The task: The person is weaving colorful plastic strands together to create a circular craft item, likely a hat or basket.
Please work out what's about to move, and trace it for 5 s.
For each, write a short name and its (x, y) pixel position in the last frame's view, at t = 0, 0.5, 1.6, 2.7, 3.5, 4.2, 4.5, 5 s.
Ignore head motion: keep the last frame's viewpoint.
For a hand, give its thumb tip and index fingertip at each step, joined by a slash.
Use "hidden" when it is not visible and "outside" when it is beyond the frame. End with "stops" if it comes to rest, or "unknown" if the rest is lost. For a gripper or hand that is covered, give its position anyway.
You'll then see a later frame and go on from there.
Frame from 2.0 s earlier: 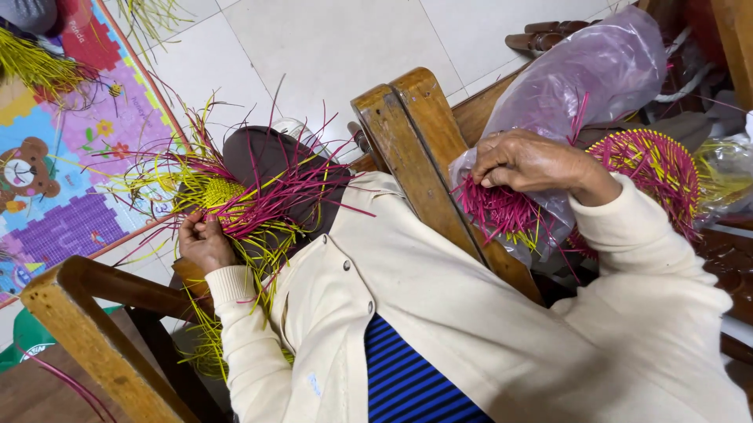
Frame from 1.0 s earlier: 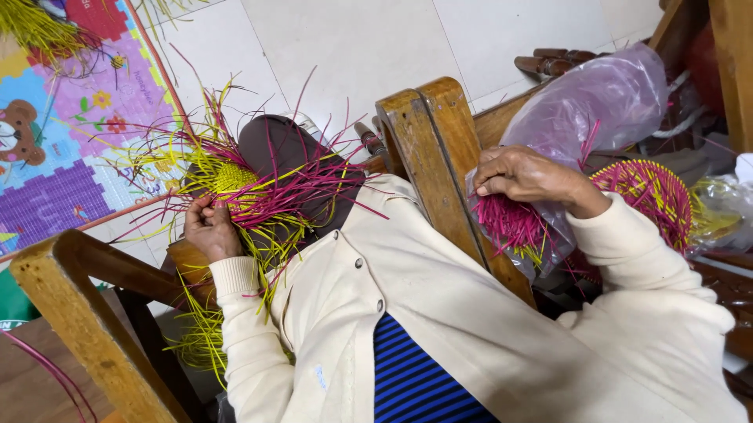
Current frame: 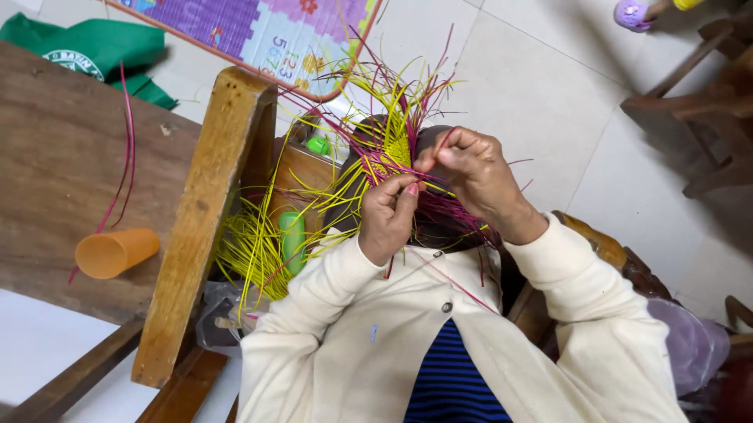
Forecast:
magenta plastic strand: (421, 174) (492, 129) (414, 178) (417, 194) outside (371, 144) (362, 116) (364, 152)
left hand: (412, 185)/(424, 183) (309, 152)/(313, 145) (399, 210)/(408, 212) (410, 224)/(423, 230) (367, 118)/(369, 115) (284, 139)/(302, 147) (291, 134)/(300, 133) (358, 158)/(361, 153)
right hand: (439, 148)/(435, 155) (631, 93)/(629, 91) (429, 147)/(422, 141) (420, 158)/(428, 160) (430, 99)/(428, 105) (419, 139)/(417, 146) (463, 99)/(460, 100) (375, 153)/(370, 156)

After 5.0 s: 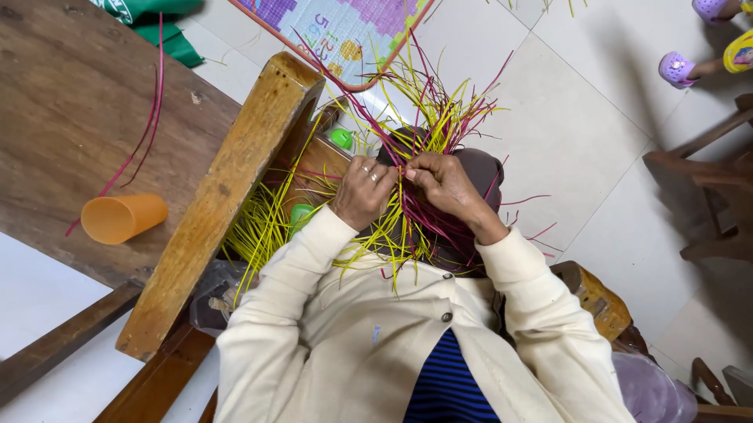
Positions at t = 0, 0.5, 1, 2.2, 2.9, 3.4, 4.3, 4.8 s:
left hand: (394, 177)/(397, 171) (367, 167)/(367, 164) (390, 165)/(392, 165) (391, 165)/(395, 172) (391, 159)/(393, 163) (398, 158)/(400, 163) (397, 166)/(402, 172) (389, 157)/(390, 152)
right hand: (409, 173)/(403, 175) (406, 174)/(405, 177) (402, 170)/(400, 162) (404, 191)/(407, 197) (388, 174)/(380, 172) (419, 184)/(417, 185) (409, 167)/(403, 165) (407, 166)/(403, 167)

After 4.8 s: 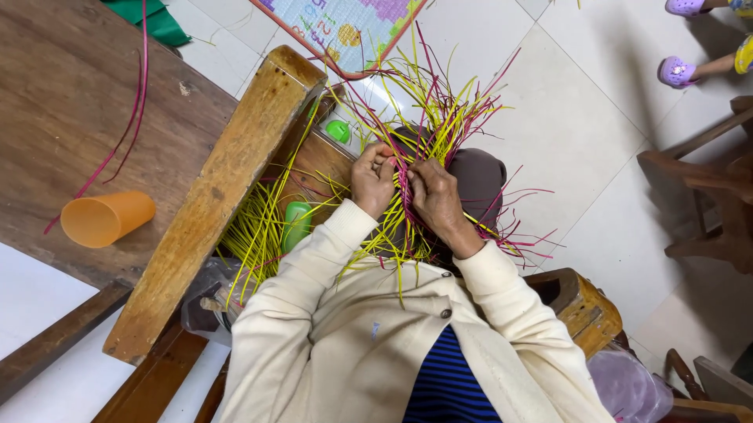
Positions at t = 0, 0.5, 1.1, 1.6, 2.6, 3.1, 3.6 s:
left hand: (392, 158)/(393, 154) (386, 159)/(391, 155) (391, 165)/(396, 163) (391, 174)/(397, 172) (399, 176)/(400, 169) stops
right hand: (411, 171)/(408, 172) (412, 172)/(410, 174) (413, 174)/(414, 184) (411, 180)/(409, 190) (412, 177)/(408, 188) stops

